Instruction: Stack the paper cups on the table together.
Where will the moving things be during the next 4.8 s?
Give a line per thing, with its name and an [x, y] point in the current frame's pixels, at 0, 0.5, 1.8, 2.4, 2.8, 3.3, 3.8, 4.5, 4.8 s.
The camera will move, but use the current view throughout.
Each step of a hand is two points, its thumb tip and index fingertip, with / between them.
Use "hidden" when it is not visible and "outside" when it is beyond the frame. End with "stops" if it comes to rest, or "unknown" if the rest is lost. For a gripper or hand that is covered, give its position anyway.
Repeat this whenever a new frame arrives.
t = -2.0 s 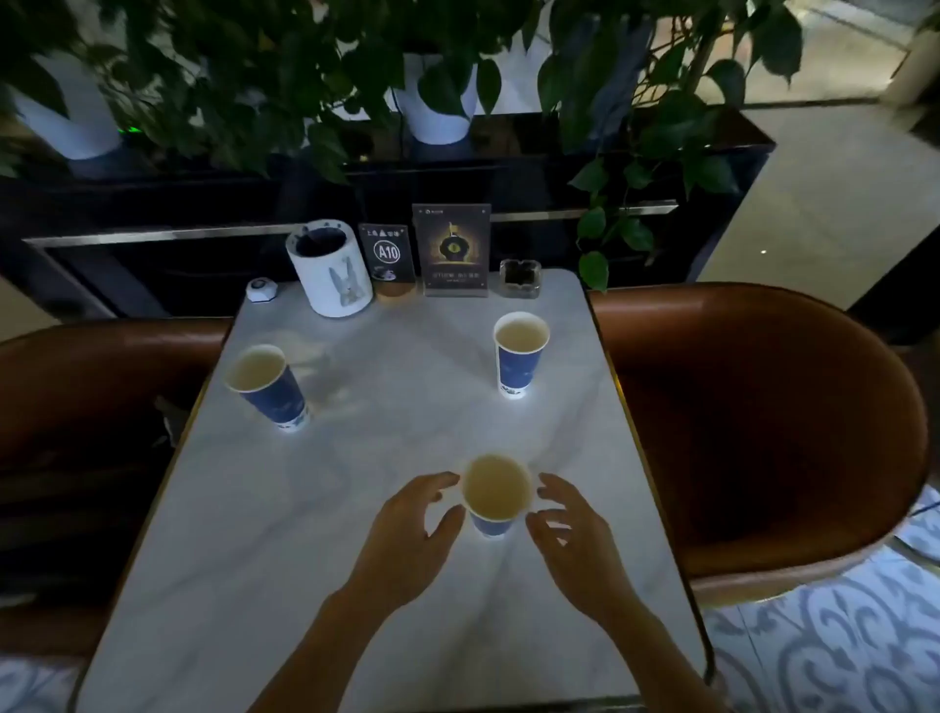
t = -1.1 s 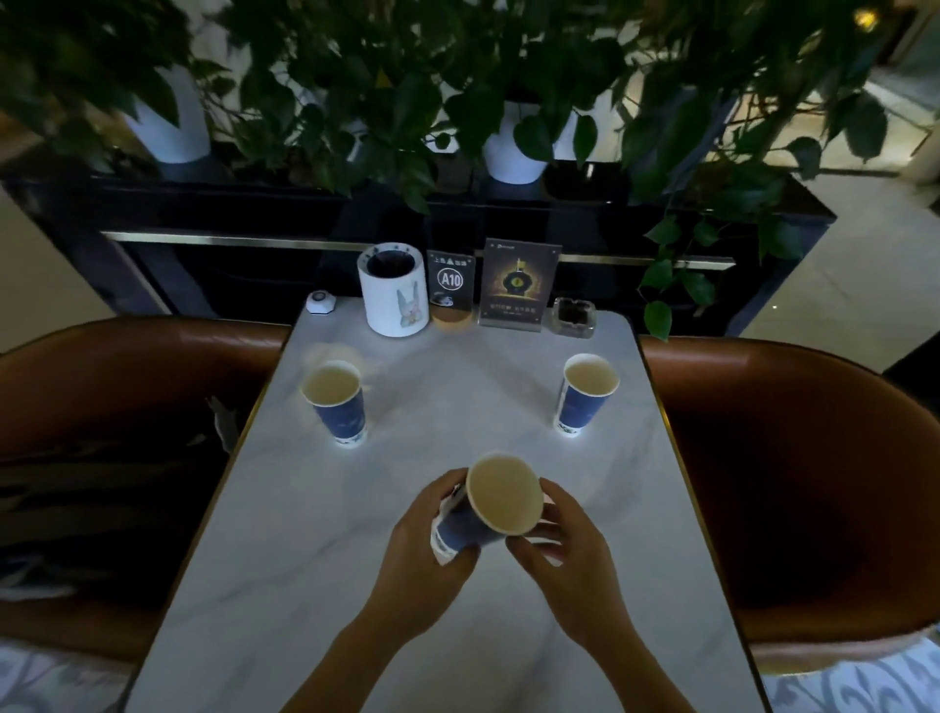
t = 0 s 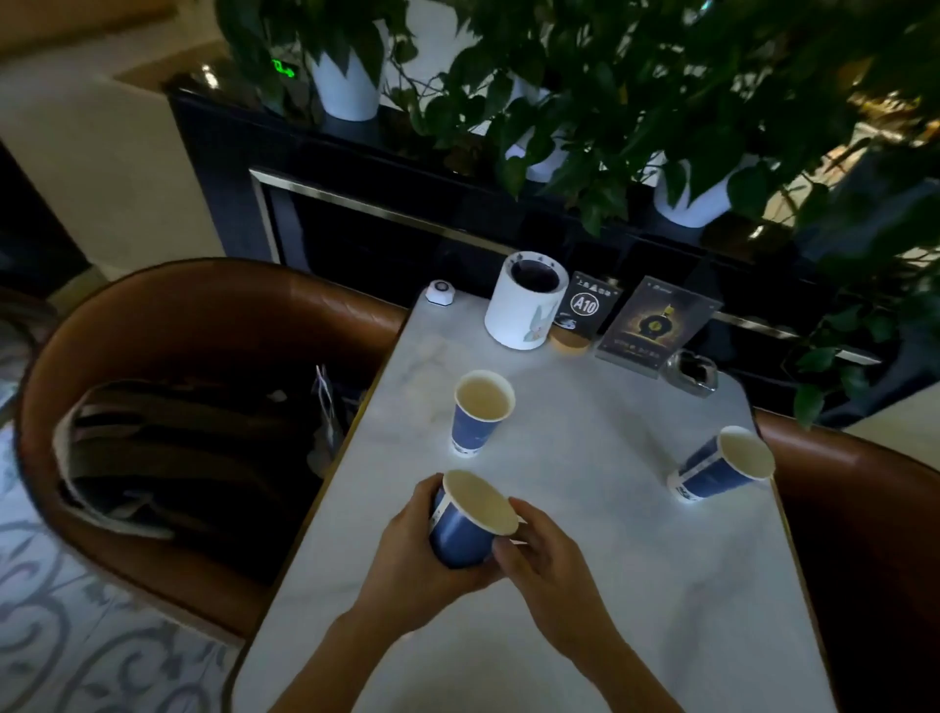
blue paper cup: [470, 520] [418, 483] [372, 504] [406, 528] [413, 528] [433, 527] [443, 536] [567, 599] [627, 606]
blue paper cup: [479, 413] [479, 413] [475, 417] [502, 479] [490, 488] [460, 517] [474, 527] [599, 581] [653, 594]
left hand: [509, 568]/[465, 487] [451, 516]/[410, 449] [407, 538]/[368, 464] [433, 578]/[417, 484] [437, 582]/[431, 478] [462, 579]/[455, 475] [479, 591]/[471, 478] [576, 671]/[561, 545] [624, 671]/[615, 561]
right hand: [497, 538]/[501, 506] [473, 475]/[478, 445] [466, 407]/[498, 362] [507, 470]/[531, 407] [499, 484]/[515, 407] [407, 575]/[436, 446] [434, 552]/[458, 457] [604, 593]/[608, 514] [751, 587]/[712, 525]

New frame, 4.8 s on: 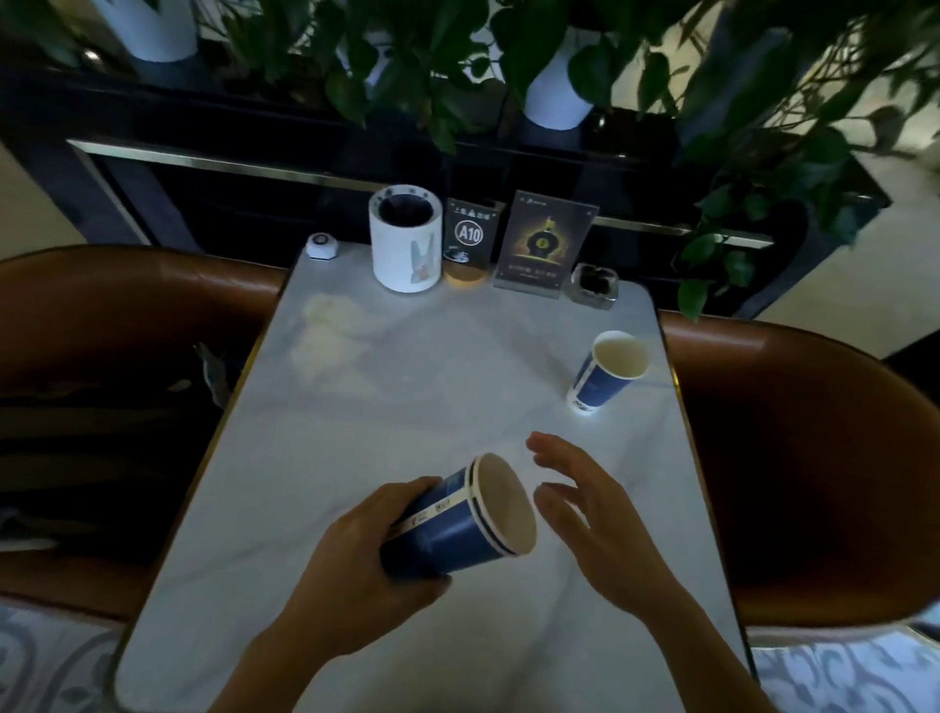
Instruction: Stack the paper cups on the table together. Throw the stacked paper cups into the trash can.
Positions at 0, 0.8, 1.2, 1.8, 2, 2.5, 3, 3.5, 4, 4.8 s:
blue paper cup: [452, 525] [474, 468] [476, 465] [460, 491] [461, 494] [478, 530] [526, 561] [510, 598] outside outside
blue paper cup: [492, 509] [510, 436] [513, 435] [497, 462] [497, 464] [521, 504] [573, 537] [561, 583] outside outside
blue paper cup: [607, 372] [607, 372] [608, 371] [605, 393] [607, 398] [634, 434] [663, 496] [634, 574] [505, 706] outside
left hand: [448, 586]/[439, 485] [495, 506]/[475, 423] [494, 492]/[473, 415] [478, 533]/[451, 443] [478, 542]/[451, 449] [505, 585]/[469, 485] [568, 619]/[525, 515] [544, 685]/[502, 555] outside/[409, 688] outside
right hand: [539, 485]/[534, 432] [621, 397]/[630, 378] [611, 395]/[614, 376] [612, 410]/[619, 398] [618, 411]/[628, 397] [702, 446]/[697, 426] [746, 505]/[727, 475] [707, 585]/[709, 560] outside outside

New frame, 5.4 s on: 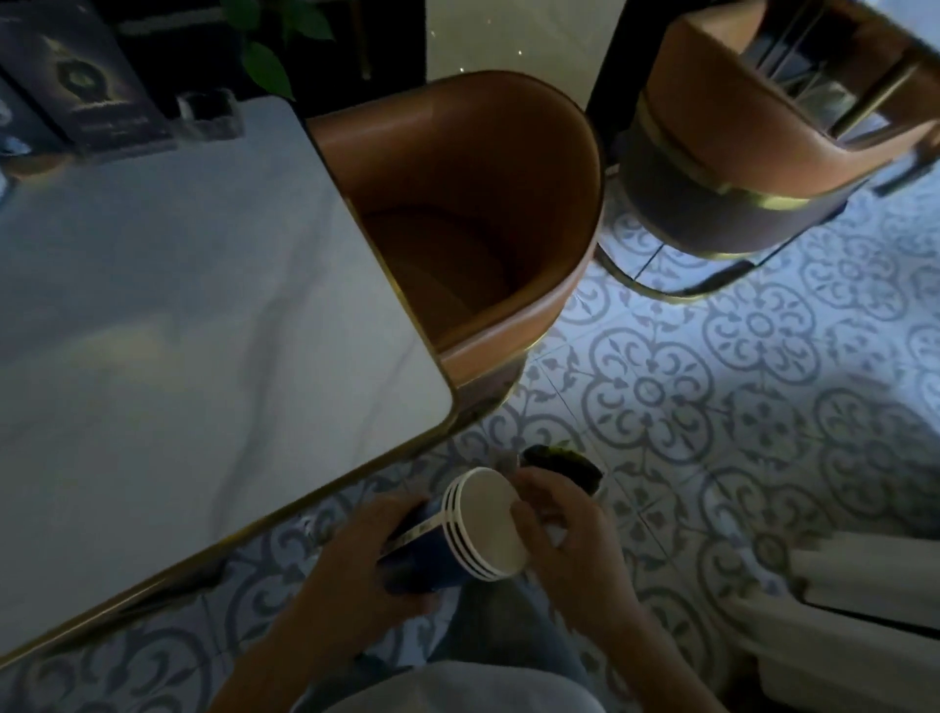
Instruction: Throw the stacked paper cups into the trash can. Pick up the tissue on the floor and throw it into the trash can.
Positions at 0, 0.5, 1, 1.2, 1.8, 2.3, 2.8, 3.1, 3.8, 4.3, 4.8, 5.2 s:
blue paper cup: [433, 541] [571, 476] [586, 468] [576, 469] [569, 472] [574, 471] [567, 477] [567, 477] [567, 477] hidden hidden hidden
blue paper cup: [458, 529] [582, 478] [590, 473] [582, 473] [574, 473] [579, 471] [582, 476] [582, 476] [582, 476] hidden hidden hidden
blue paper cup: [486, 523] [601, 484] [599, 482] [593, 482] [582, 478] [589, 474] [592, 476] [592, 476] [592, 476] hidden hidden hidden
left hand: [446, 595]/[436, 498] [581, 490]/[571, 444] [587, 472]/[590, 458] [590, 467]/[585, 456] [582, 471]/[576, 458] [582, 472]/[575, 462] [509, 474]/[506, 466] [440, 506]/[436, 497] [300, 615]/[295, 602] [246, 662]/[238, 649] [282, 611]/[273, 604] [308, 573]/[300, 562]
right hand: [513, 498]/[509, 472] [634, 468]/[631, 468] [622, 474]/[621, 469] [610, 479]/[608, 477] [597, 480]/[590, 481] [597, 490]/[599, 483] [572, 505]/[571, 505] [515, 513]/[515, 512] [378, 563]/[377, 560] [317, 600]/[316, 595] [329, 570]/[329, 574] [333, 528]/[337, 528]

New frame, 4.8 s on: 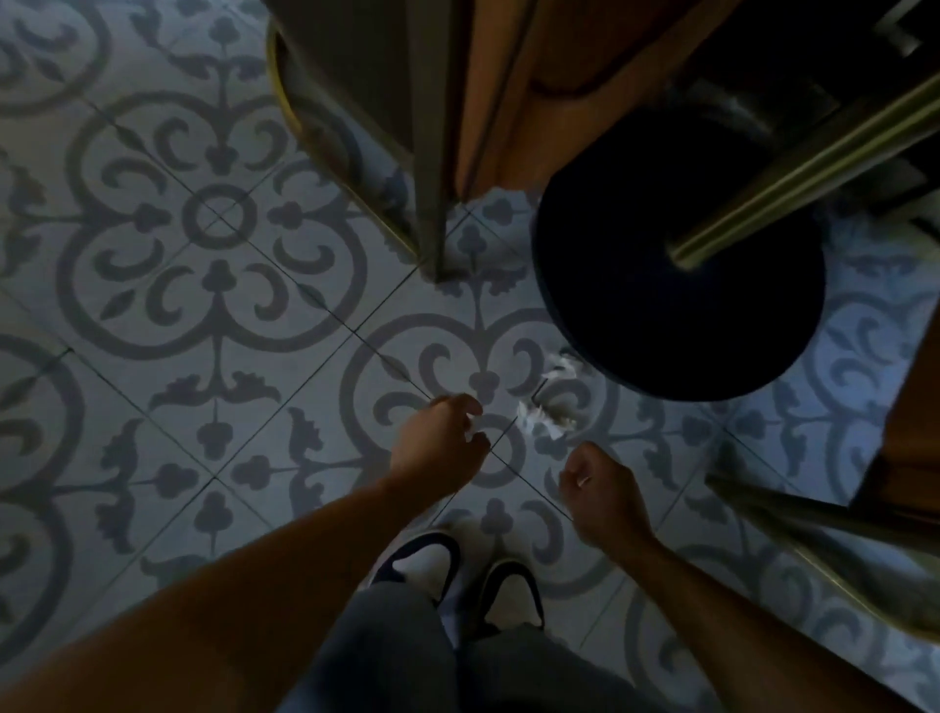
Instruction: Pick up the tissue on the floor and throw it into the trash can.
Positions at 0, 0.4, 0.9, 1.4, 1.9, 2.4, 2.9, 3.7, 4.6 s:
crumpled white tissue: [529, 419] [529, 419] [532, 413] [516, 419] [512, 416] [508, 424] [516, 441] hidden hidden
crumpled white tissue: [555, 426] [555, 426] [557, 429] [548, 434] [548, 434] [561, 421] [521, 421] hidden hidden
crumpled white tissue: [562, 368] [562, 368] [562, 368] [562, 368] [562, 368] [562, 368] [562, 368] [562, 368] [556, 393]
left hand: [484, 427]/[483, 401] [505, 413]/[512, 391] [541, 423]/[541, 416] [503, 410]/[523, 409] [514, 404]/[529, 410] [524, 387]/[537, 417] [542, 397]/[552, 426] [508, 374]/[505, 406] [517, 381]/[509, 408]
right hand: [568, 473]/[573, 483] [579, 420]/[582, 426] [568, 428]/[566, 420] [565, 431]/[572, 431] [551, 440]/[561, 444] [565, 430]/[571, 430] [528, 431]/[524, 428] [535, 422]/[534, 405] [551, 423]/[544, 413]

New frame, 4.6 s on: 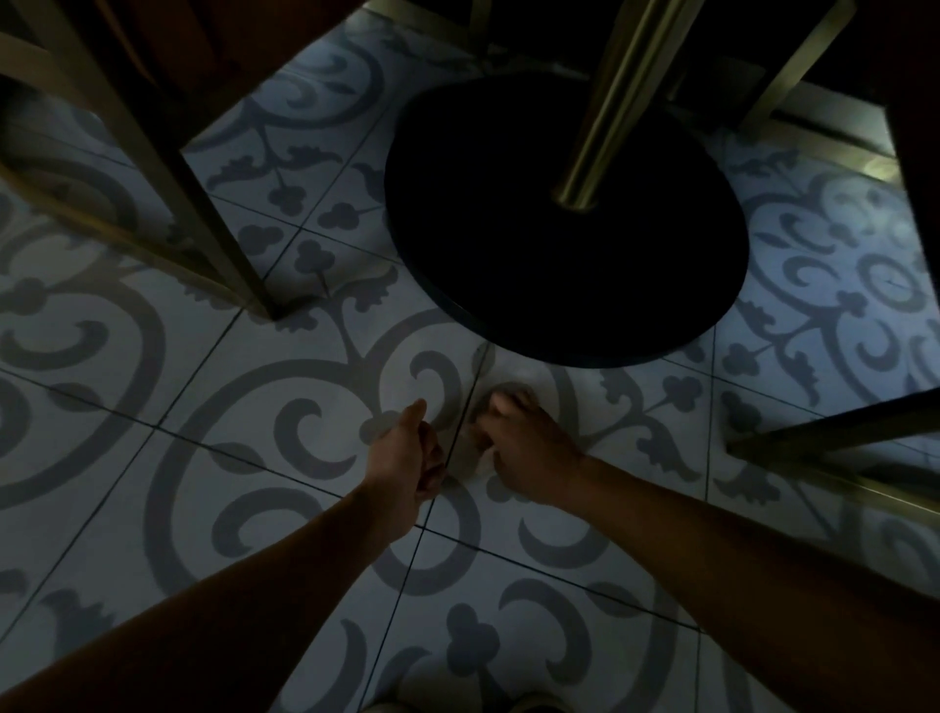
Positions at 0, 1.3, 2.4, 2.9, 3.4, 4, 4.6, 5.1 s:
crumpled white tissue: hidden [412, 443] [149, 712] hidden hidden hidden hidden hidden
crumpled white tissue: [492, 407] [501, 435] [355, 489] hidden hidden hidden hidden hidden
left hand: [423, 405]/[419, 445] [430, 378]/[412, 422] [62, 581]/[200, 537] unknown
right hand: [499, 449]/[484, 440] [500, 451]/[509, 438] [331, 404]/[295, 476] unknown

